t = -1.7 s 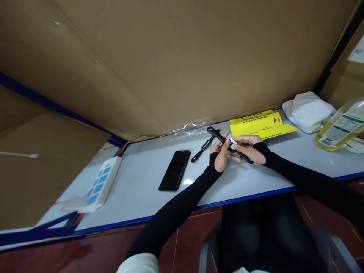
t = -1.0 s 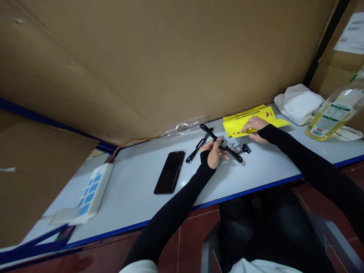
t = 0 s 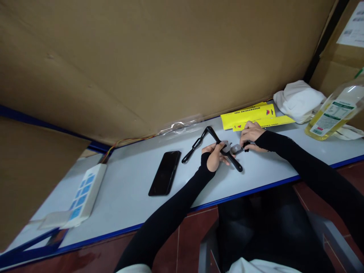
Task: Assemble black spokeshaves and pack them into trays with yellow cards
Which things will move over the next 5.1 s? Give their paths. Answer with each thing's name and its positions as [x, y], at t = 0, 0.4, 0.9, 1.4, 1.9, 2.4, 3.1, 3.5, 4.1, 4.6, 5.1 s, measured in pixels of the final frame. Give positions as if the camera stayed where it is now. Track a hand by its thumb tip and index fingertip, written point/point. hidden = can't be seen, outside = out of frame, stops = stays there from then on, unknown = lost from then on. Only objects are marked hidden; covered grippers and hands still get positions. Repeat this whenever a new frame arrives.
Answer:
black blade cap: [246, 145] [231, 145] [229, 150] [228, 149] [229, 149] [229, 149] [229, 150] [229, 149] [229, 151] [232, 154] [231, 154]
small silver thumbscrew: hidden hidden [260, 137] [260, 137] [260, 137] [260, 137] [260, 137] [260, 137] [257, 138] [231, 152] [230, 152]
left hand: [226, 141]/[228, 144] [229, 143]/[229, 145] [228, 139]/[230, 148] [228, 139]/[231, 144] [229, 140]/[233, 142] [229, 140]/[232, 142] [230, 141]/[232, 143] [229, 140]/[230, 144] [230, 141]/[231, 146] [235, 144]/[235, 147] [234, 143]/[235, 148]
right hand: [245, 147]/[242, 147] [230, 141]/[232, 140] [225, 146]/[231, 144] [227, 146]/[226, 142] [227, 148]/[226, 143] [228, 147]/[227, 143] [229, 146]/[226, 142] [263, 138]/[257, 135] [258, 140]/[257, 141] [233, 154]/[236, 152] [229, 155]/[234, 150]

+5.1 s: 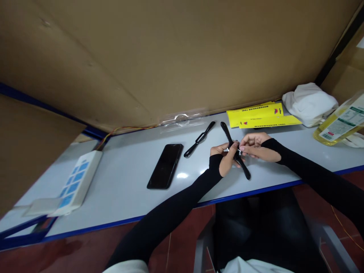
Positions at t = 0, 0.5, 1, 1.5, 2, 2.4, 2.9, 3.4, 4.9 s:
small silver thumbscrew: [240, 150] [240, 148] [239, 147] [235, 147] [237, 147] [238, 149] [239, 147] [238, 145] [234, 146]
left hand: [243, 141]/[241, 146] [244, 142]/[242, 147] [244, 142]/[242, 149] [239, 140]/[239, 146] [241, 142]/[241, 146] [242, 142]/[242, 148] [243, 142]/[243, 149] [242, 141]/[241, 148] [234, 138]/[236, 146]
right hand: [237, 152]/[242, 148] [236, 150]/[242, 145] [232, 147]/[241, 143] [232, 153]/[236, 148] [234, 151]/[246, 151] [237, 153]/[240, 150] [233, 152]/[243, 147] [234, 147]/[248, 153] [236, 153]/[234, 145]

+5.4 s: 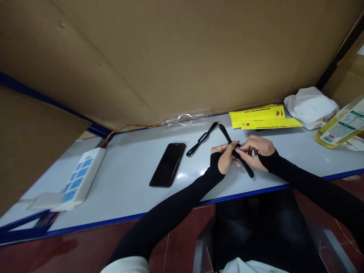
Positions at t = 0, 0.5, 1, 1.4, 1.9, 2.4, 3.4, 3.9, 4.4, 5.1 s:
right hand: [238, 150]/[243, 154] [236, 153]/[245, 152] [233, 156]/[240, 151] [234, 156]/[239, 151] [237, 153]/[244, 154] [235, 155]/[244, 155] [237, 154]/[244, 152] [241, 152]/[240, 146] [237, 157]/[244, 156] [238, 153]/[243, 152]

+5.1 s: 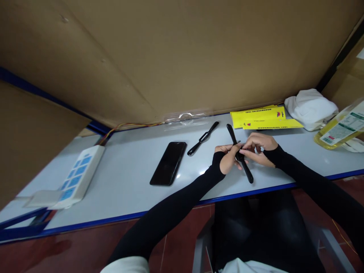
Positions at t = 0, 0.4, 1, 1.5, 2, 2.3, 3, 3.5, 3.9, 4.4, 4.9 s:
right hand: [239, 152]/[245, 152] [242, 150]/[246, 147] [238, 156]/[248, 152] [242, 149]/[247, 149] [238, 154]/[244, 152] [240, 151]/[245, 148] [239, 155]/[245, 154] [241, 151]/[244, 146] [243, 157]/[242, 146] [241, 150]/[242, 143] [241, 157]/[240, 144]

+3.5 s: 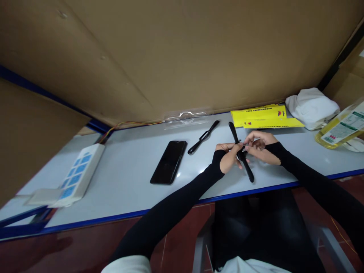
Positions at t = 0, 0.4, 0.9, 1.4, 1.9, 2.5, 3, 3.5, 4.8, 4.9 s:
black spokeshave body: [241, 153] [242, 155] [241, 154] [240, 154] [241, 154] [240, 155] [241, 154] [249, 151] stops
clear plastic blister tray: [186, 115] [186, 115] [186, 115] [186, 115] [186, 115] [186, 115] [186, 115] [186, 115] [197, 98] [189, 102]
left hand: [245, 143]/[246, 151] [248, 144]/[247, 152] [248, 143]/[247, 152] [245, 144]/[247, 151] [246, 144]/[246, 151] [242, 145]/[242, 156] [245, 140]/[243, 152] [226, 128]/[225, 135] [191, 107]/[180, 97] [188, 103]/[184, 96]
right hand: [242, 150]/[245, 145] [243, 156]/[243, 145] [241, 150]/[242, 143] [242, 156]/[240, 143] [238, 152]/[241, 142] [238, 153]/[243, 148] [237, 149]/[241, 145] [237, 147]/[239, 144] [237, 147]/[239, 144] [240, 142]/[240, 141]

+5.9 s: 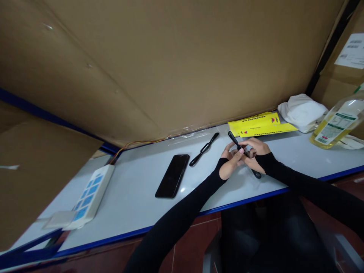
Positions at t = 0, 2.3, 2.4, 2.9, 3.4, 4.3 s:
black spokeshave body: [245, 154] [230, 154] [230, 155] [232, 155] [231, 156] [238, 168]
clear plastic blister tray: [245, 157] [230, 158] [230, 158] [232, 159] [233, 159] [238, 170]
yellow backing card: [254, 124] [254, 125] [255, 125] [254, 118] [253, 111] [268, 114]
left hand: [244, 150]/[238, 143] [235, 149]/[231, 142] [235, 149]/[232, 143] [237, 150]/[233, 143] [237, 152]/[234, 143] [244, 168]/[249, 159]
right hand: [239, 155]/[237, 147] [257, 114]/[258, 116] [259, 115]/[261, 115] unknown

